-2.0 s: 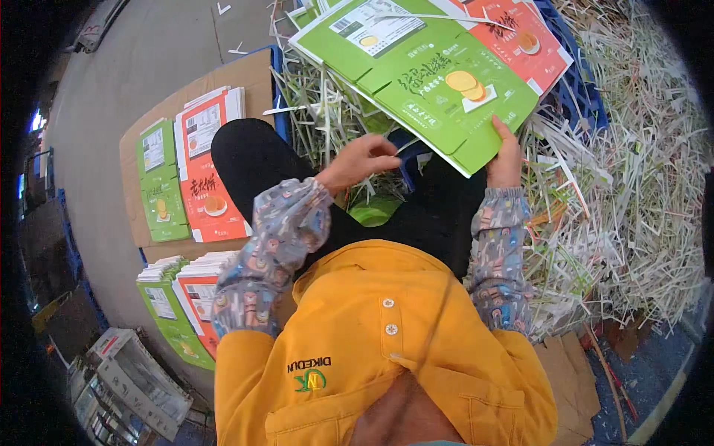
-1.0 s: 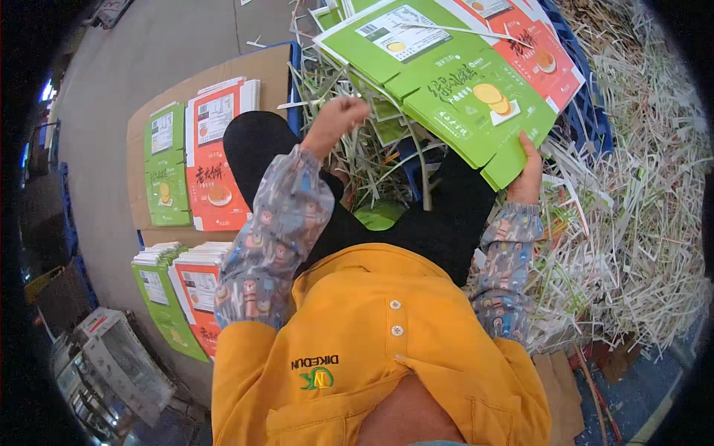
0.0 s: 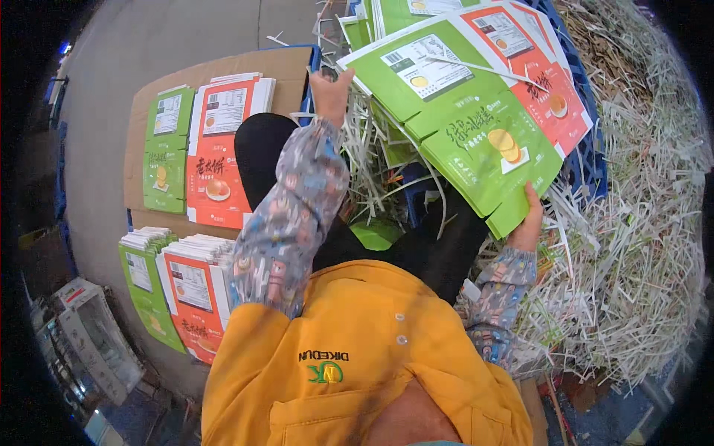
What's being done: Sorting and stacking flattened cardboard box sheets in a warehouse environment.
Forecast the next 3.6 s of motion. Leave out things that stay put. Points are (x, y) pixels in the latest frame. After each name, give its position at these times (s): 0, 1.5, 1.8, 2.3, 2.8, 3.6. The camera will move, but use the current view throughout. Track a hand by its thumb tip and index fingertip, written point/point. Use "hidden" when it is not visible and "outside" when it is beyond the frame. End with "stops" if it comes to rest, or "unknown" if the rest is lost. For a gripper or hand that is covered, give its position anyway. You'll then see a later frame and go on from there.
left hand: (347, 74)/(334, 74) (401, 120)/(401, 123) (397, 126)/(395, 130) (402, 128)/(397, 133) (405, 128)/(396, 129) (395, 124)/(393, 127)

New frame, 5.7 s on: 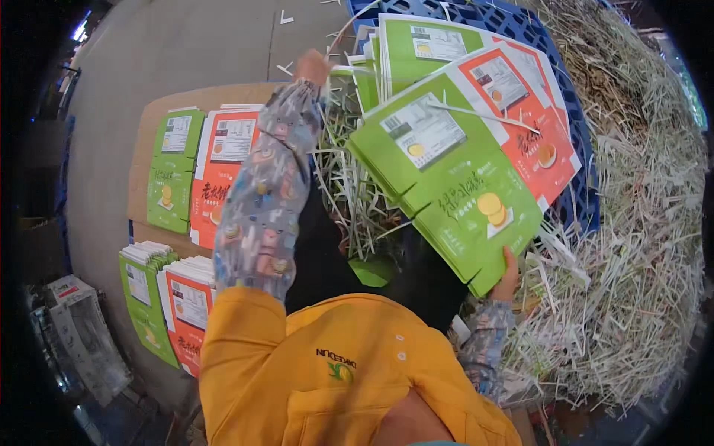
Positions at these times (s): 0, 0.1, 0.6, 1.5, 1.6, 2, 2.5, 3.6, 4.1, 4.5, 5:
green printed box sheets: (448, 178) (458, 184) (429, 168) (400, 157) (402, 157) (417, 150) (375, 135) (335, 165) (332, 159) (201, 116) (305, 158)
orange-red printed box sheets: (519, 120) (532, 134) (519, 139) (501, 139) (503, 141) (513, 125) (490, 136) (474, 131) (488, 139) (493, 142) (494, 133)
left hand: (330, 65)/(323, 57) (336, 64)/(324, 55) (398, 212)/(399, 201) (366, 194)/(369, 189) (368, 194)/(371, 189) (390, 185)/(392, 170) (304, 152)/(308, 135) (252, 181)/(259, 160) (239, 172)/(247, 146) (115, 228)/(122, 183) (201, 177)/(214, 145)
right hand: (509, 254)/(503, 246) (513, 257)/(506, 249) (447, 247)/(443, 240) (524, 202)/(526, 201) (526, 203)/(527, 201) (525, 198)/(530, 191) (521, 205)/(521, 199) (530, 191)/(544, 193) (421, 120)/(425, 97) (420, 116)/(427, 95) (453, 98)/(471, 80)

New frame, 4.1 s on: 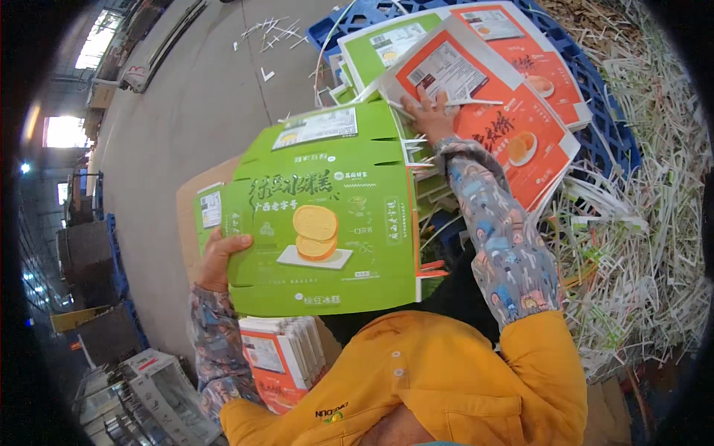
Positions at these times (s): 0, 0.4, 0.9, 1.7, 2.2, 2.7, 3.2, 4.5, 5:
green printed box sheets: (324, 201) (201, 210) (290, 214) (233, 225) (263, 236) (304, 259) (296, 266) (277, 219) (452, 172)
left hand: (246, 241)/(249, 216) (165, 309)/(161, 276) (213, 258)/(217, 229) (168, 274)/(169, 249) (202, 277)/(201, 258) (256, 300)/(250, 286) (256, 307)/(246, 293) (217, 278)/(216, 255) (442, 216)/(443, 205)
right hand: (410, 123)/(403, 100) (407, 120)/(404, 97) (422, 91)/(429, 65) (396, 76)/(402, 66) (344, 186)/(331, 197) (364, 198)/(364, 207) (428, 165)/(435, 166) (411, 241)/(380, 212) (523, 204)/(533, 188)

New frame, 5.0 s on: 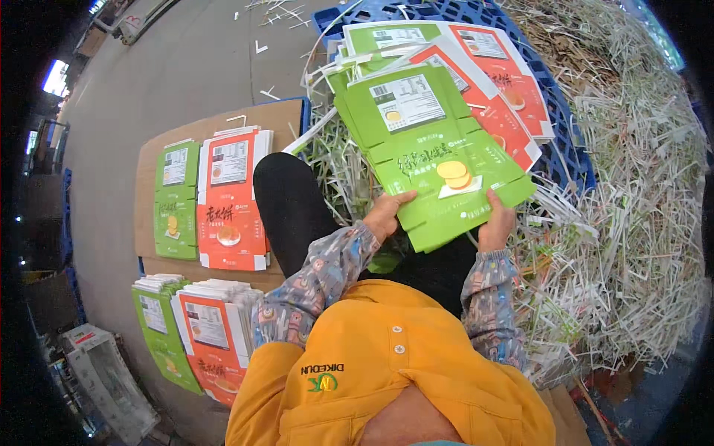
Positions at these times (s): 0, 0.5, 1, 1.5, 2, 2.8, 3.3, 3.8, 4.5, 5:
green printed box sheets: (430, 154) (473, 129) (463, 93) (438, 108) (438, 112) (433, 83) (386, 23) (207, 167) (158, 166) (164, 173)
left hand: (414, 191)/(415, 184) (346, 73)/(317, 61) (333, 70)/(330, 58) (334, 86)/(329, 75) (347, 96)/(340, 80) (329, 96)/(312, 89) (350, 136)/(359, 124) (207, 237)/(186, 223) (163, 221)/(154, 221) (174, 229)/(167, 233)
right hand: (491, 190)/(500, 180) (552, 197)/(561, 180) (568, 156)/(575, 146) (538, 134)/(550, 124) (534, 140)/(547, 132) (470, 83)/(476, 66) outside (243, 56)/(251, 40) (379, 54)/(379, 60) (498, 120)/(498, 127)

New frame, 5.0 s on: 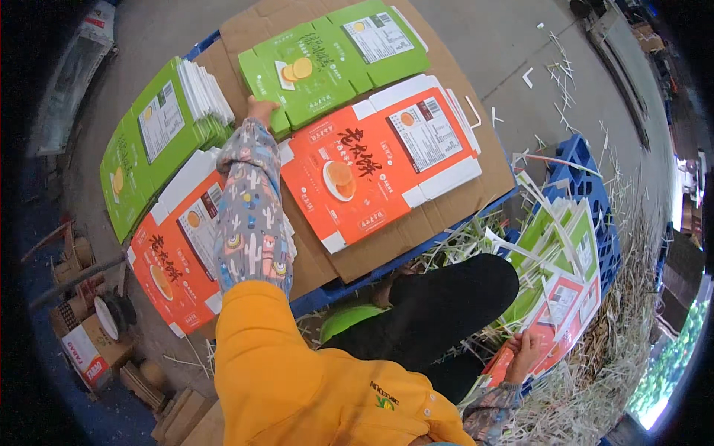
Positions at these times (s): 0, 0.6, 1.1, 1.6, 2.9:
green printed box sheets: (332, 61) (350, 58) (363, 91) stops
orange-red printed box sheets: (547, 329) (547, 329) (549, 351) (540, 373) (540, 378)
left hand: (283, 104)/(272, 95) (322, 72)/(309, 59) (532, 292)/(534, 286) (494, 346)/(496, 339) (492, 360)/(490, 358)
right hand: (531, 333)/(526, 335) (495, 400)/(495, 399) (498, 378)/(496, 372) (499, 405)/(493, 402) (493, 408)/(502, 401)

